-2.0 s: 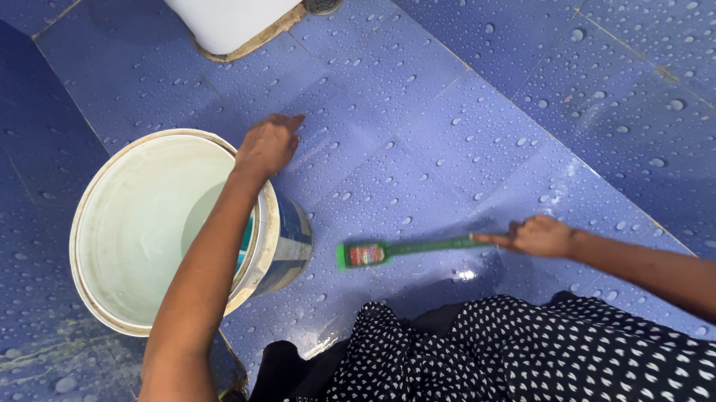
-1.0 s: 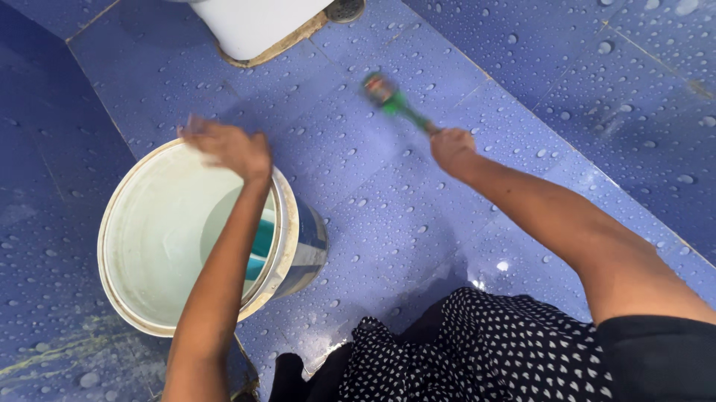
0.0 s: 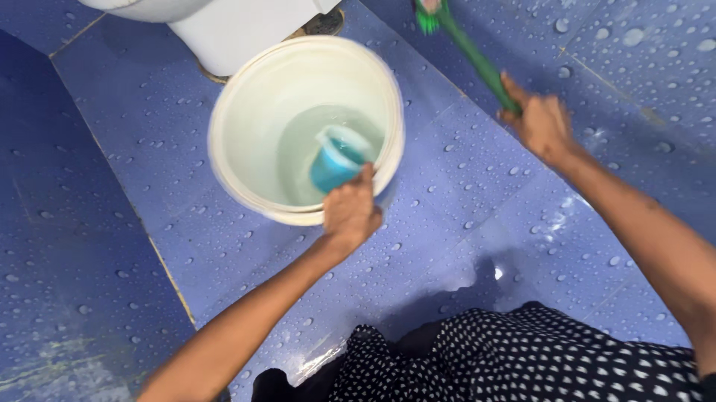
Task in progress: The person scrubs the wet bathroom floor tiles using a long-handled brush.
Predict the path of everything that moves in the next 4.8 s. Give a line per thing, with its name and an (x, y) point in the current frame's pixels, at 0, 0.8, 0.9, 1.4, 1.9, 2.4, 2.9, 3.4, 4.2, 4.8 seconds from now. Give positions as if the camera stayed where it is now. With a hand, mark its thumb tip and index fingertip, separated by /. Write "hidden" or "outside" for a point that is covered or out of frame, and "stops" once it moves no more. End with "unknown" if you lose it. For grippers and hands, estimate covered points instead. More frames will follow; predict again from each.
green long-handled scrub brush: (464, 45) (273, 158) (278, 189) (330, 225) (234, 289) (351, 233) (282, 210) (253, 225) (269, 162) (314, 157)
white and blue plastic bucket: (307, 132) (462, 118) stops
left hand: (368, 209)/(367, 174) (334, 206)/(337, 203) (310, 207)/(314, 204) (345, 270)/(349, 276) (274, 300)/(276, 304) (361, 284)/(361, 283) (242, 291)/(235, 293) (172, 334)/(152, 298) (114, 320)/(87, 281) (160, 256)/(124, 231)
right hand: (501, 118)/(506, 77) (339, 178)/(342, 160) (330, 203)/(340, 195) (332, 283)/(345, 278) (278, 309)/(278, 309) (340, 300)/(343, 302) (315, 246)/(323, 237) (295, 250)/(295, 241) (296, 197)/(304, 196) (343, 192)/(350, 185)

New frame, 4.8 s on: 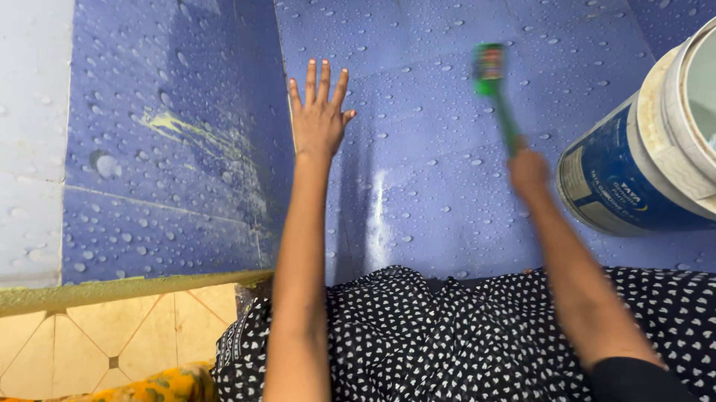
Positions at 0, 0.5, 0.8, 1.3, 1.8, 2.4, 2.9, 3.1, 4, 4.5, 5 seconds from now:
green long-handled scrub brush: (502, 108) (367, 185) (450, 155) (417, 246) (572, 191) (512, 229) (560, 318) (532, 269) (547, 160) (369, 219) (505, 126)
left hand: (355, 115)/(345, 72) (376, 138)/(366, 100) (376, 143)/(368, 106) (396, 155)/(389, 118) (395, 148)/(384, 112) (400, 162)/(393, 127) (409, 160)/(404, 125) (414, 162)/(409, 127) (386, 158)/(376, 124) (363, 161)/(353, 129) (345, 163)/(333, 133)
right hand: (509, 157)/(517, 154) (415, 225)/(417, 221) (491, 207)/(492, 197) (465, 288)/(471, 288) (606, 251)/(605, 228) (578, 278)/(590, 287) (679, 348)/(632, 310) (652, 302)/(611, 274) (571, 215)/(571, 196) (439, 247)/(431, 236) (503, 181)/(513, 176)

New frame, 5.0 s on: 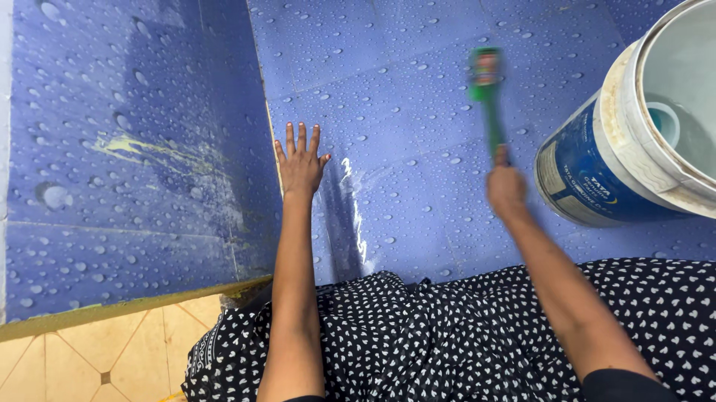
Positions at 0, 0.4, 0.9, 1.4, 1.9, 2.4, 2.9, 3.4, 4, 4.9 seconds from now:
green long-handled scrub brush: (491, 112) (344, 177) (482, 101) (333, 112) (533, 59) (318, 112) (463, 71) (423, 84) (368, 112) (336, 173)
left hand: (330, 156)/(317, 125) (332, 156)/(320, 125) (331, 161)/(319, 131) (333, 162)/(322, 132) (332, 166)/(323, 136) (333, 161)/(323, 131) (333, 160)/(325, 129) (335, 159)/(325, 129) (339, 156)/(329, 125) (355, 145)/(343, 111)
right hand: (491, 167)/(501, 162) (392, 211)/(389, 190) (473, 157)/(479, 152) (370, 158)/(371, 146) (512, 110)/(518, 106) (352, 164)/(355, 141) (472, 128)/(480, 113) (431, 141)/(439, 140) (401, 166)/(404, 145) (368, 209)/(373, 192)

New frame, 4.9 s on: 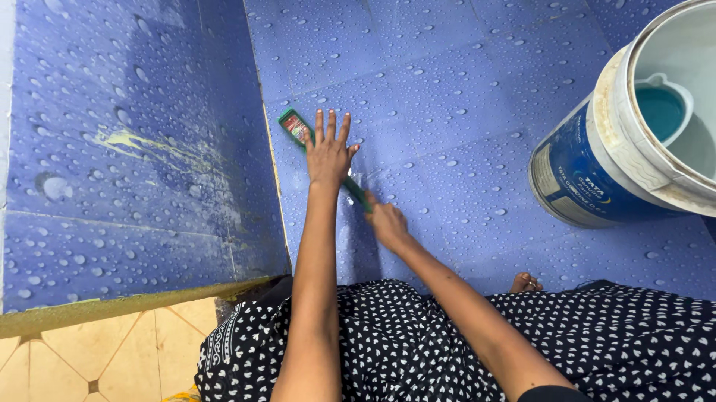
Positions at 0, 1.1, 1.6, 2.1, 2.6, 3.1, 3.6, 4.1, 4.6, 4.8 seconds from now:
green long-handled scrub brush: (339, 175) (338, 203) (529, 126) (360, 208) (511, 147) (382, 229) (538, 145) (380, 218) (534, 136) (474, 145)
left hand: (358, 146)/(347, 113) (362, 150)/(349, 117) (362, 151)/(349, 119) (377, 147)/(364, 115) (379, 143)/(365, 111) (380, 142)/(366, 110) (362, 149)/(346, 120) (360, 155)/(346, 126) stops
right hand: (371, 211)/(375, 194) (383, 243)/(378, 217) (520, 193)/(535, 175) (413, 256)/(413, 236) (521, 217)/(533, 197) (448, 273)/(445, 248) (532, 209)/(543, 194) (444, 260)/(439, 232) (519, 198)/(539, 185) (488, 213)/(499, 195)

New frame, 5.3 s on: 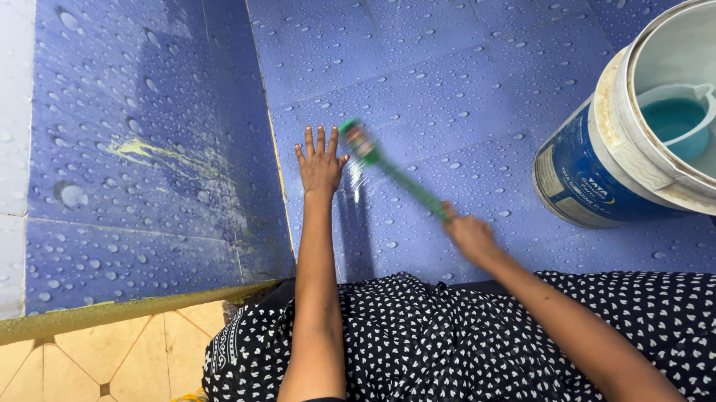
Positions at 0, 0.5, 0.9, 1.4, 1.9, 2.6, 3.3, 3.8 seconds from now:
green long-handled scrub brush: (395, 173) (459, 138) (369, 196) (508, 129) (355, 209) (406, 168) (517, 138) (349, 231)
right hand: (451, 227)/(449, 206) (479, 202)/(488, 191) (420, 237)/(418, 214) (500, 190)/(516, 179) (415, 249)/(409, 225) (443, 221)/(448, 234) (504, 203)/(522, 191) (413, 269)/(407, 247)

